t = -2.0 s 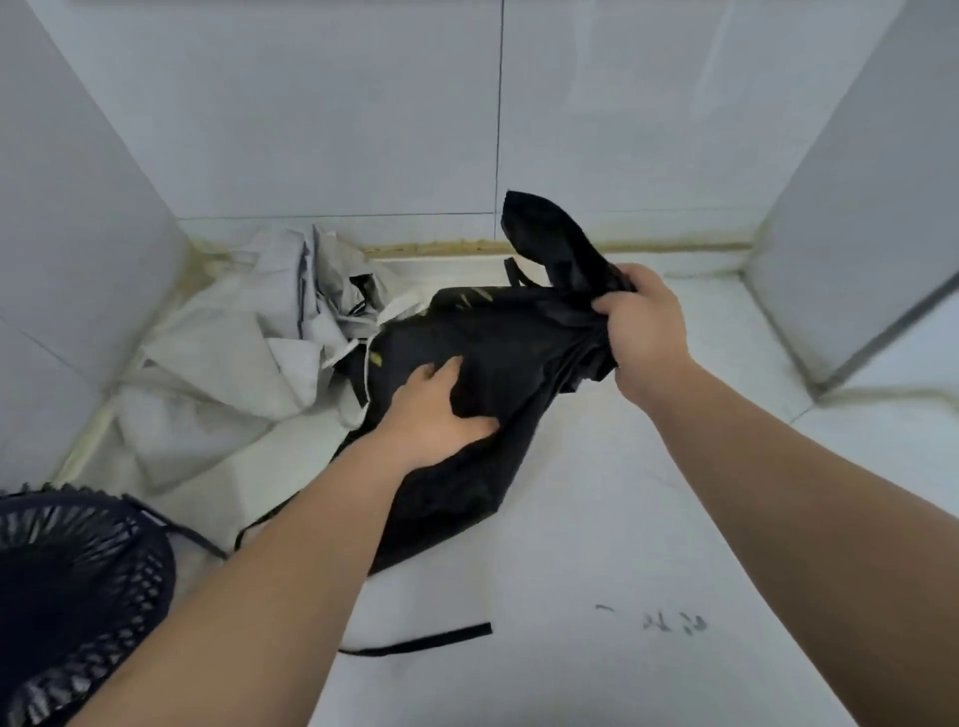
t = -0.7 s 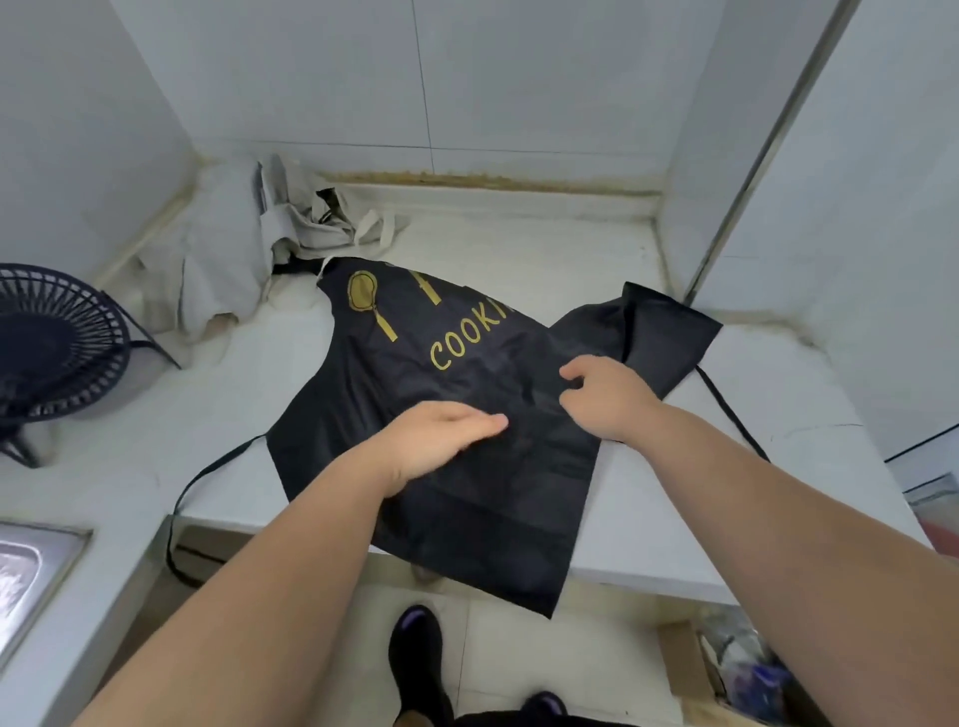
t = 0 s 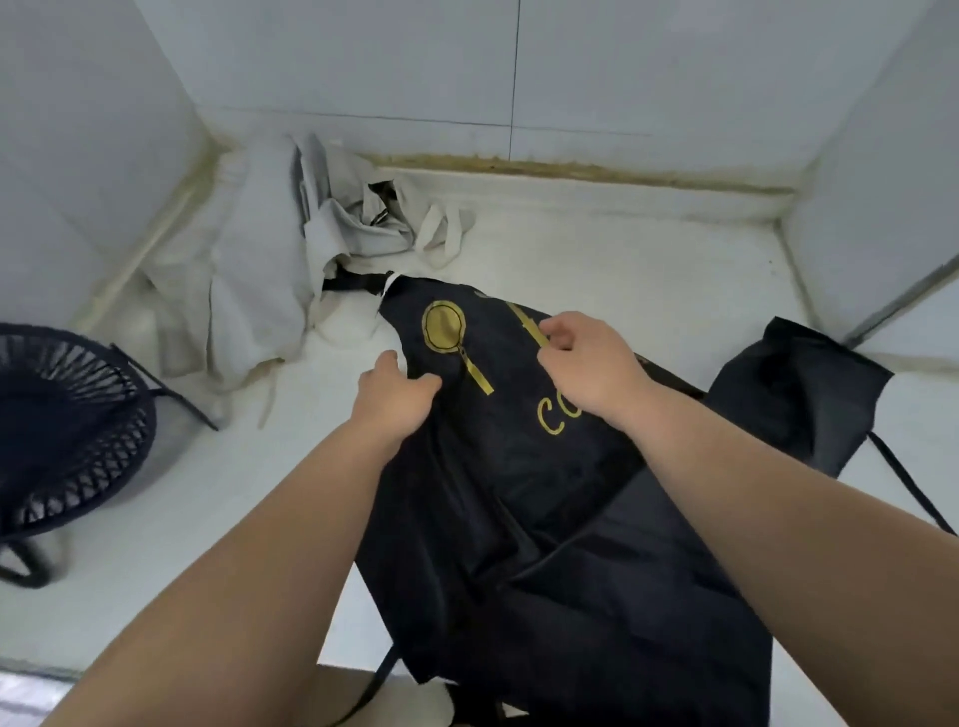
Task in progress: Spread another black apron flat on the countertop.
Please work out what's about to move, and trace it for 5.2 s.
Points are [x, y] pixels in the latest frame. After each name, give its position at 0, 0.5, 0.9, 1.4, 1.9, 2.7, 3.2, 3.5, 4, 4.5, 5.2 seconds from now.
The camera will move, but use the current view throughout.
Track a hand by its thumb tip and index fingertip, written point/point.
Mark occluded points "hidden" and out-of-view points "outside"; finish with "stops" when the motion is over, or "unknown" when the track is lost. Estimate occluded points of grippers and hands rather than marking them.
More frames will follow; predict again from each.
black apron with gold print: [569, 502] [584, 507] [776, 640] outside outside outside outside outside outside [688, 504] [630, 405]
left hand: [435, 369]/[393, 348] [514, 350]/[551, 341] [621, 527]/[577, 457] outside outside unknown
right hand: [547, 345]/[537, 320] [514, 363]/[525, 291] [861, 472]/[881, 490] outside outside unknown

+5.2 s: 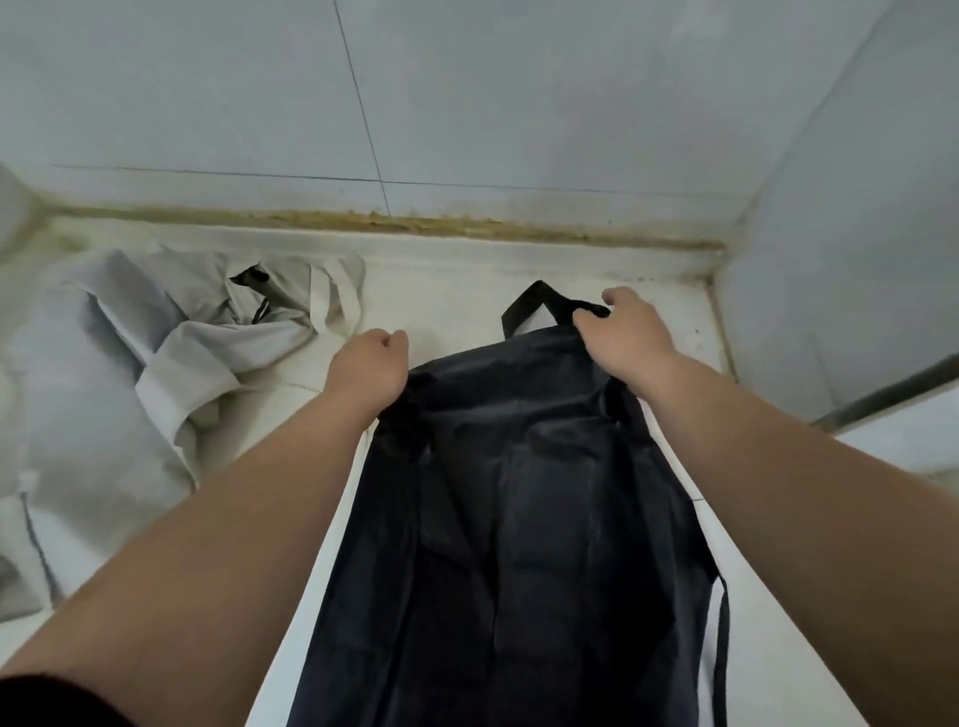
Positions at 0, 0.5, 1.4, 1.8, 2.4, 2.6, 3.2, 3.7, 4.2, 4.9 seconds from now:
black apron with gold print: [517, 532] [515, 511] [517, 474] [507, 520] [485, 579] [475, 542] [477, 518] [483, 514] [485, 515] [484, 542]
left hand: [393, 336]/[397, 372] [461, 435]/[460, 441] [421, 298]/[387, 214] [390, 398]/[377, 399] [398, 418]/[431, 387] [390, 415]/[425, 380] [392, 383]/[389, 355] [401, 356]/[417, 366] [382, 336]/[405, 351] [460, 443]/[444, 365]
right hand: [579, 304]/[603, 288] [569, 267]/[560, 283] [604, 254]/[632, 222] [530, 344]/[536, 323] [431, 503]/[443, 412] [486, 438]/[486, 415] [512, 375]/[497, 417] [469, 432]/[477, 441] [475, 427]/[482, 437] [479, 432]/[469, 391]

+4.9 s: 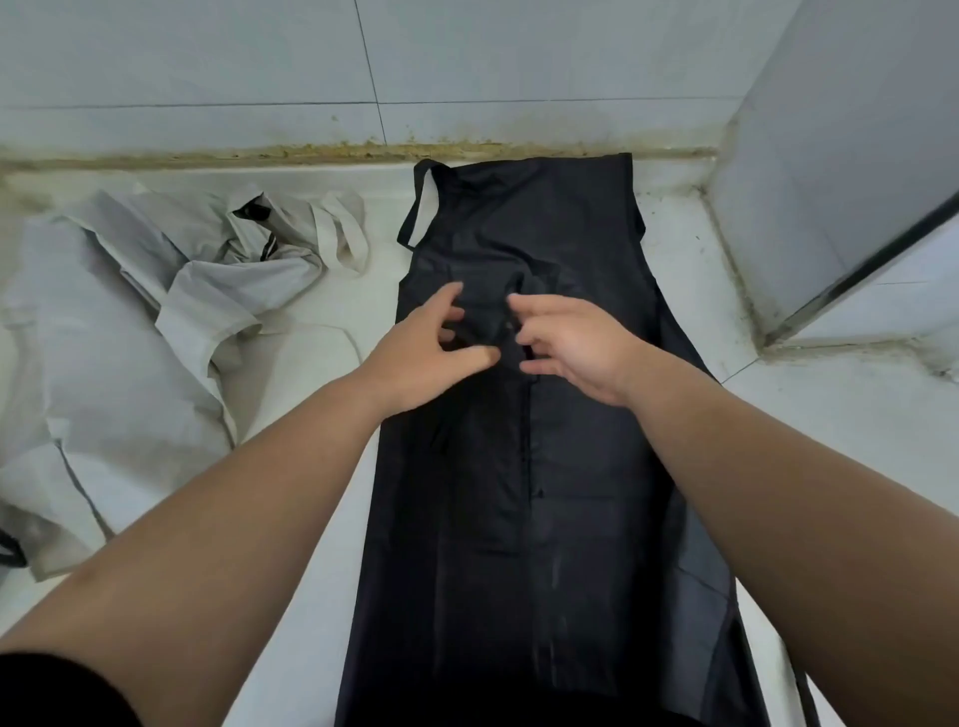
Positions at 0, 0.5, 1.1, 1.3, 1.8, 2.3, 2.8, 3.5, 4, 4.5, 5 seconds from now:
black apron with gold print: [532, 442] [537, 439] [551, 448] [559, 438] [556, 460] [543, 501] [553, 539] [572, 619] [563, 615] [539, 603] [542, 587]
left hand: [500, 349]/[469, 282] [487, 379]/[499, 298] [520, 422]/[531, 389] [549, 423]/[536, 401] [563, 492]/[523, 453] [626, 673]/[535, 629] [606, 691]/[555, 640] outside/[537, 722] outside outside outside
right hand: [517, 337]/[498, 303] [579, 352]/[556, 337] [633, 395]/[666, 396] [628, 400]/[637, 405] [625, 469]/[605, 450] [642, 647]/[618, 644] outside/[630, 646] outside/[625, 714] outside outside outside

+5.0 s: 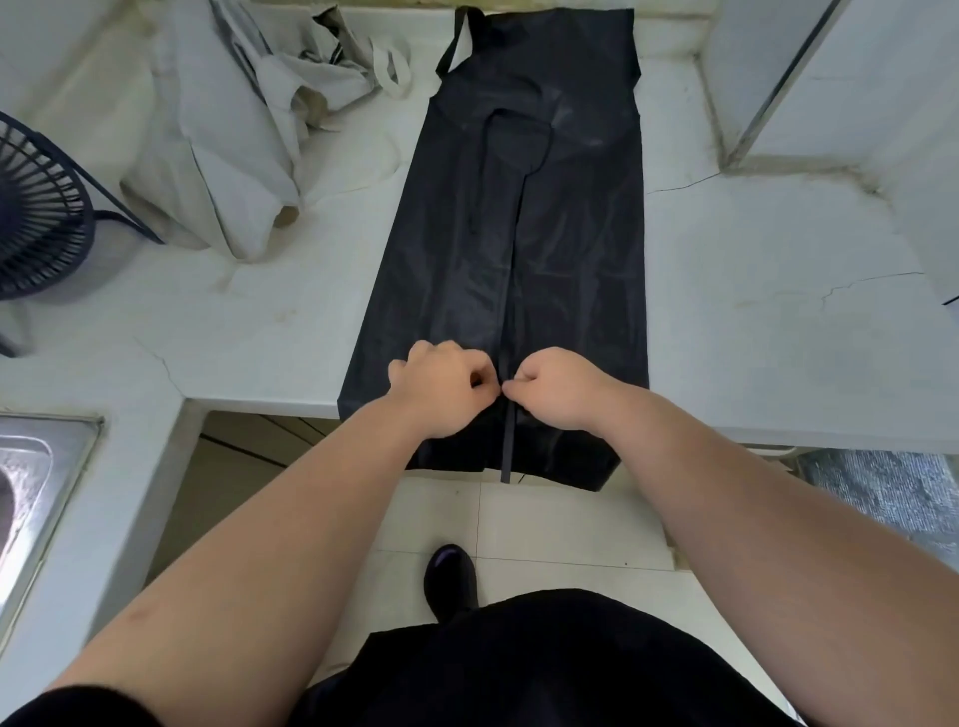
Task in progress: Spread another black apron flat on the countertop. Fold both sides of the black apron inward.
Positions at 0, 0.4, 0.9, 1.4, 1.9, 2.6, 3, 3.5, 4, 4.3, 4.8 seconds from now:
black apron with gold print: [517, 240] [516, 238] [511, 236] [511, 228] [517, 220] [532, 223] [520, 214] stops
left hand: [496, 376]/[493, 381] [490, 384]/[491, 336] [477, 350]/[481, 296] [484, 340]/[487, 275] [501, 219]/[491, 236] [516, 224]/[519, 216] [485, 147]/[487, 159] [454, 158]/[460, 164] [424, 111]/[417, 117] [431, 112]/[434, 109] [354, 116]/[356, 118]
right hand: [508, 382]/[526, 410] [502, 362]/[518, 381] [508, 333]/[519, 290] [495, 304]/[529, 305] [533, 213]/[523, 211] [535, 159]/[550, 165] [518, 158]/[535, 181] [580, 131]/[581, 130] [658, 114]/[676, 130] [551, 175]/[555, 165] [592, 175]/[589, 176]

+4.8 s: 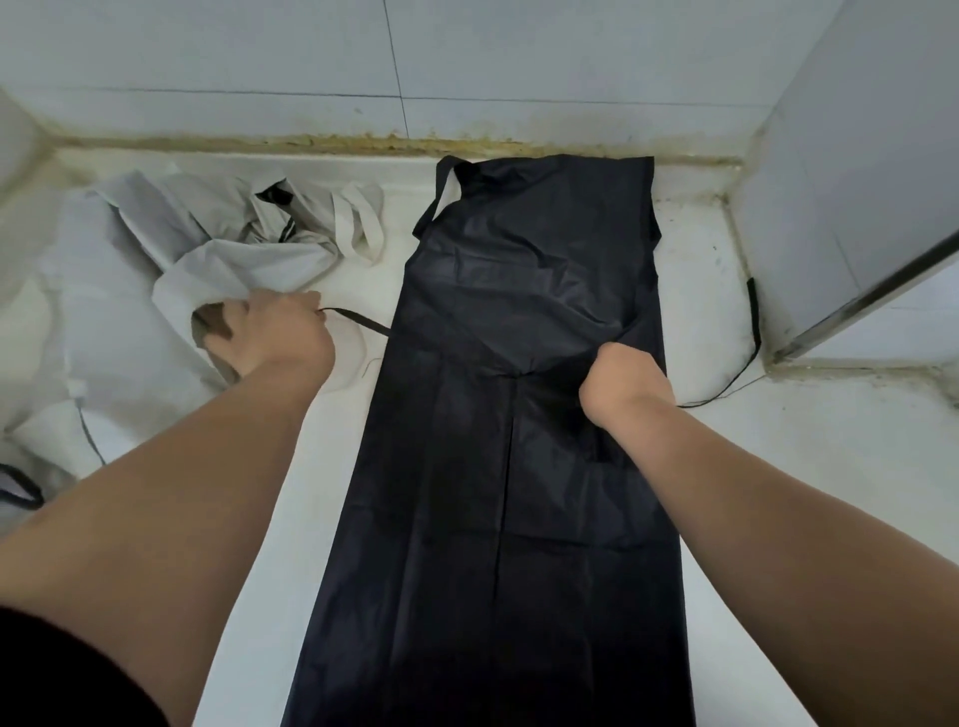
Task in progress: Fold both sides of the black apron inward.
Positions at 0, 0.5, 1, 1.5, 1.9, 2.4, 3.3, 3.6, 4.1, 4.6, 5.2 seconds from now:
black apron with gold print: [512, 427] [522, 439] [522, 427] [510, 453] [505, 503] [492, 512] [500, 607] [499, 630] [495, 636] [489, 636] [492, 551]
left hand: [307, 317]/[312, 307] [527, 408]/[522, 368] [521, 388]/[497, 335] [434, 459]/[445, 441] [413, 624]/[418, 547] [448, 622]/[427, 529] outside outside outside outside [282, 682]/[286, 726]
right hand: [606, 384]/[600, 372] [666, 399]/[654, 378] [549, 400]/[562, 343] [531, 456]/[543, 427] [525, 604]/[555, 535] [529, 615]/[571, 549] outside outside outside outside [659, 709]/outside

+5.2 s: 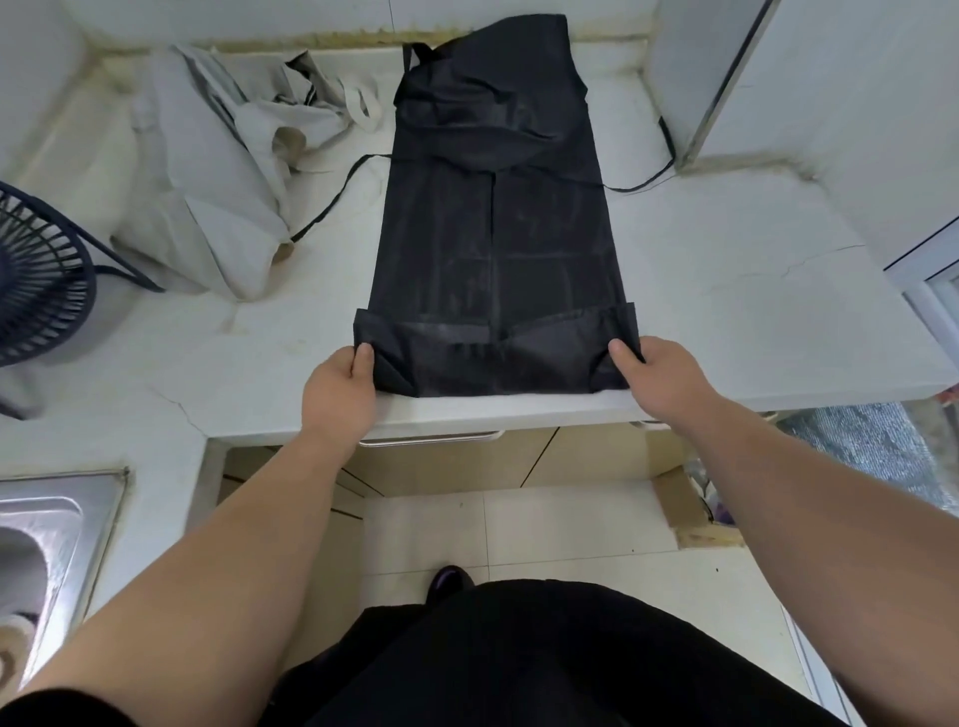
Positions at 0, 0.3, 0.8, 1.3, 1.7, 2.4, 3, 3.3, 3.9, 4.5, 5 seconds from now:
black apron with gold print: [494, 225] [493, 224] [494, 223] [505, 227] [500, 229] [502, 218] [499, 213] [500, 212] [492, 200] [498, 181] [496, 187]
left hand: [359, 345]/[364, 379] [352, 351]/[351, 372] [373, 358]/[344, 346] [374, 348]/[368, 331] [358, 365]/[378, 337] [371, 345]/[368, 352] [418, 330]/[441, 264] [469, 349]/[447, 296] [447, 347]/[451, 304] [388, 274]/[392, 235] [498, 293]/[483, 248]
right hand: [614, 337]/[627, 376] [620, 348]/[632, 372] [639, 363]/[652, 358] [644, 356]/[628, 338] [644, 380]/[638, 366] [633, 338]/[647, 367] [602, 330]/[594, 292] [549, 337]/[581, 305] [516, 308]/[535, 334] [587, 268]/[587, 247] [508, 282]/[526, 251]

